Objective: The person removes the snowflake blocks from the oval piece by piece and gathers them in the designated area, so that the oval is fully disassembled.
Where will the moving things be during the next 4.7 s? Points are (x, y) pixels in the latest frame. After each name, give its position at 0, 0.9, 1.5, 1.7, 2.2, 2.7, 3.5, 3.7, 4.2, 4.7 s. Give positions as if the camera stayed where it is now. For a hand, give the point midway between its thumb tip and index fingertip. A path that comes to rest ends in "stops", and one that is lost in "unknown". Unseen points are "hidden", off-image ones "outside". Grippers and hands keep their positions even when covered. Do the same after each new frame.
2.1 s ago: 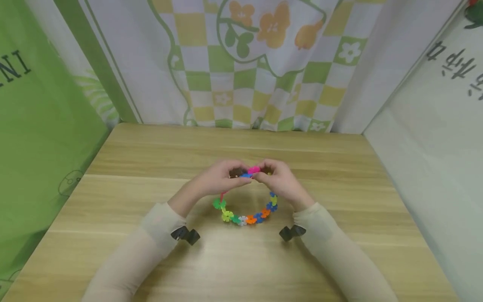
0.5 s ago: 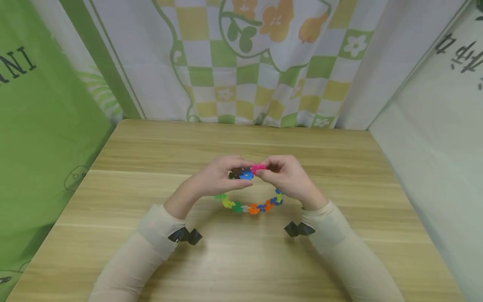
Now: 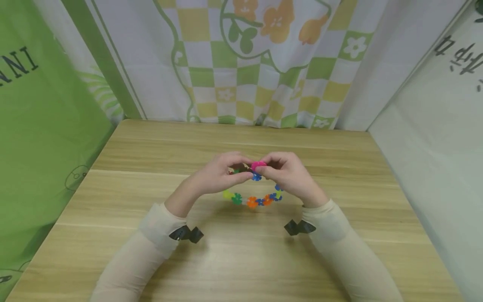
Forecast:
pink snowflake block: (259, 165) (256, 166) (252, 162) (250, 163) (249, 164) (246, 162) (219, 147) (211, 150) (205, 159) (208, 159)
left hand: (258, 172) (260, 171) (258, 167) (258, 168) (257, 168) (252, 168) (226, 146) (219, 149) (210, 156) (214, 151)

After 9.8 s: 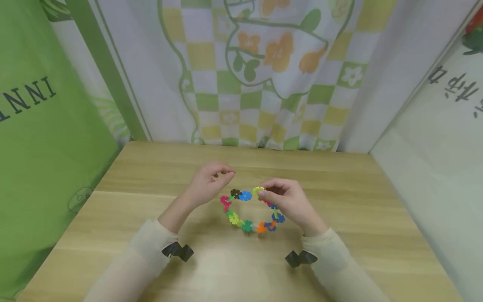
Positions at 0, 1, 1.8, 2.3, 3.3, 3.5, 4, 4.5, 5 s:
yellow snowflake block: (258, 191) (257, 194) (249, 190) (248, 191) (237, 178) (232, 175) (226, 179) (228, 188) (227, 188)
pink snowflake block: (267, 202) (263, 203) (258, 192) (257, 192) (258, 191) (257, 192) (256, 195) stops
blue snowflake block: hidden (272, 208) (269, 191) (269, 192) (269, 191) (269, 192) (267, 194) stops
left hand: (239, 176) (261, 196) (258, 192) (255, 193) (244, 178) (240, 174) (234, 180) stops

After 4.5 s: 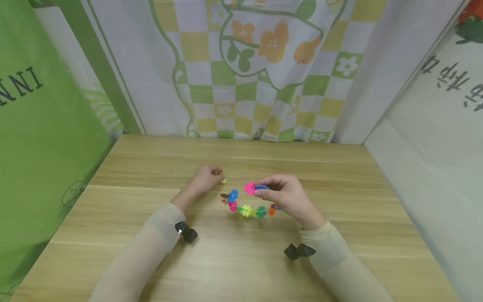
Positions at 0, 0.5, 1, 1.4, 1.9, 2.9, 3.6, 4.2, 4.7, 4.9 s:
multicolored snowflake block ring: (252, 200) (251, 200) (252, 202) (253, 205) (251, 204) (249, 209) stops
left hand: (228, 174) (229, 172) (246, 183) (255, 194) (254, 195) (253, 199) (253, 197) stops

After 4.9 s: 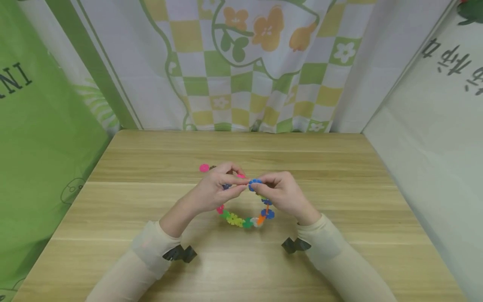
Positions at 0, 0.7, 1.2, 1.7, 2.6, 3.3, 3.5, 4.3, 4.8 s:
pink snowflake block: (241, 177) (229, 162) (226, 170) (229, 173) hidden hidden hidden hidden hidden
blue snowflake block: (255, 185) (257, 184) (255, 186) (256, 186) (251, 188) (245, 183) (244, 182) (241, 187) (230, 176)
yellow snowflake block: (263, 197) (265, 197) (263, 198) (265, 198) hidden (255, 187) stops
left hand: (251, 187) (236, 163) (235, 171) (238, 173) (252, 186) (249, 189) (248, 186) (249, 190) (238, 176)

